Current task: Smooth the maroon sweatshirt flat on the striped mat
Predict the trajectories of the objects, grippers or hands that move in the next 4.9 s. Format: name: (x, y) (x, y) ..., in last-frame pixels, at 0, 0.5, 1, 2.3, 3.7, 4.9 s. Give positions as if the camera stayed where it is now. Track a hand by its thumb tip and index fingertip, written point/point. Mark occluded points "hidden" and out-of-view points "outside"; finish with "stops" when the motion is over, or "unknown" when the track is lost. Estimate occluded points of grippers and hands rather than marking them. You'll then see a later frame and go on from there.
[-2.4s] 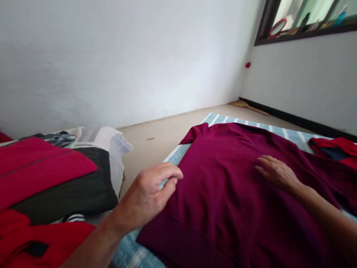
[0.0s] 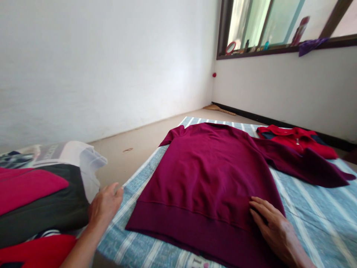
maroon sweatshirt: (210, 181) (210, 181) (211, 178) hidden (215, 178) (213, 172)
left hand: (122, 186)/(122, 186) (180, 176)/(178, 167) (182, 180)/(175, 170) unknown
right hand: (252, 213)/(248, 204) (251, 212)/(248, 204) (251, 210)/(247, 203) (243, 177)/(243, 167) (244, 175)/(247, 168) (242, 174)/(245, 167)

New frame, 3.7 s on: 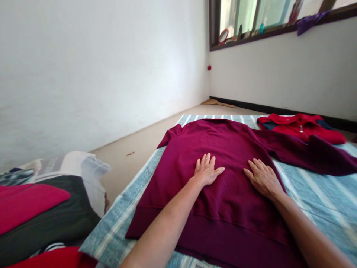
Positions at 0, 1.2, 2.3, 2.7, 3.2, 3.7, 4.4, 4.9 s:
maroon sweatshirt: (216, 175) (214, 169) (209, 161) (208, 158) (209, 159) stops
left hand: (224, 166)/(214, 157) (219, 154)/(209, 146) (219, 136)/(212, 130) (219, 133)/(212, 129) (211, 125)/(211, 125) (212, 125)/(213, 126) (207, 123)/(209, 123) (224, 131)/(220, 127)
right hand: (245, 170)/(248, 162) (243, 169)/(246, 161) (240, 172)/(243, 162) (243, 170)/(241, 164) (241, 171)/(244, 163) stops

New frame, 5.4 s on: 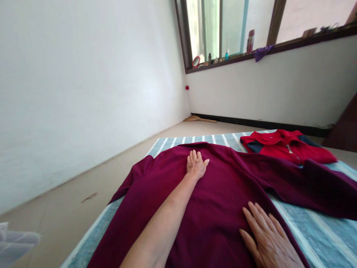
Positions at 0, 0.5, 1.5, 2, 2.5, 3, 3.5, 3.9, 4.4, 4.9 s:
maroon sweatshirt: (201, 204) (201, 209) (203, 228) (203, 230) (198, 230) (199, 247) outside outside outside outside
left hand: (208, 160)/(199, 153) (206, 161)/(196, 155) (219, 213)/(204, 193) (238, 260)/(218, 220) outside/(223, 230) outside/(228, 255) outside unknown
right hand: (243, 234)/(243, 212) (242, 229)/(242, 208) (247, 225)/(248, 206) (248, 225)/(249, 206) (250, 228)/(251, 207) outside unknown

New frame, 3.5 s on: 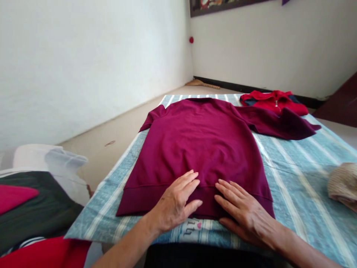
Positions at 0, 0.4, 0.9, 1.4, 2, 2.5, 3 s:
maroon sweatshirt: (200, 147) (199, 149) (200, 149) (197, 149) (193, 153) stops
left hand: (199, 200)/(202, 183) (192, 214)/(198, 197) (191, 205)/(194, 208) (194, 211)/(194, 212) (204, 192)/(207, 172) (205, 196)/(206, 172) (200, 194)/(205, 171)
right hand: (223, 217)/(214, 198) (224, 214)/(215, 205) (229, 215)/(216, 206) (232, 218)/(220, 214) (227, 187)/(227, 170) (229, 189)/(236, 168) (219, 181)/(227, 162)

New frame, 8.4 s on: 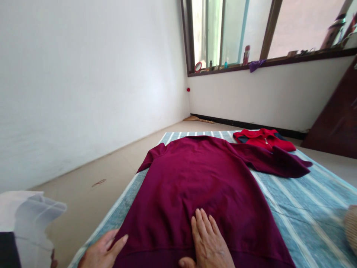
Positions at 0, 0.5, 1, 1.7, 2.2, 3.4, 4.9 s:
maroon sweatshirt: (201, 195) (201, 195) (201, 195) (196, 188) (193, 181) (194, 183) (197, 180)
left hand: (125, 234)/(125, 232) (124, 231)/(123, 234) (143, 219)/(137, 213) (219, 219)/(208, 197) (219, 219)/(207, 197) (219, 219)/(210, 197) (223, 158)/(222, 156)
right hand: (176, 263)/(191, 220) (175, 262)/(191, 219) (177, 257)/(191, 215) (223, 203)/(229, 184) (226, 186)/(235, 174) (231, 174)/(237, 168) (228, 174)/(231, 166)

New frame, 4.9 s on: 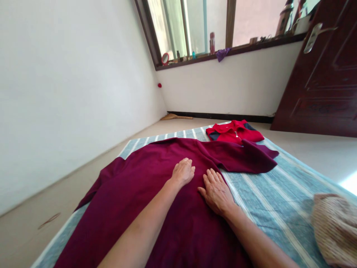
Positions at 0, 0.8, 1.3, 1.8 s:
maroon sweatshirt: (165, 203) (165, 191) stops
left hand: (193, 167)/(192, 165) (193, 149)/(194, 148) stops
right hand: (199, 188)/(203, 175) (199, 190)/(200, 178) (201, 192)/(201, 179) (206, 180)/(205, 171)

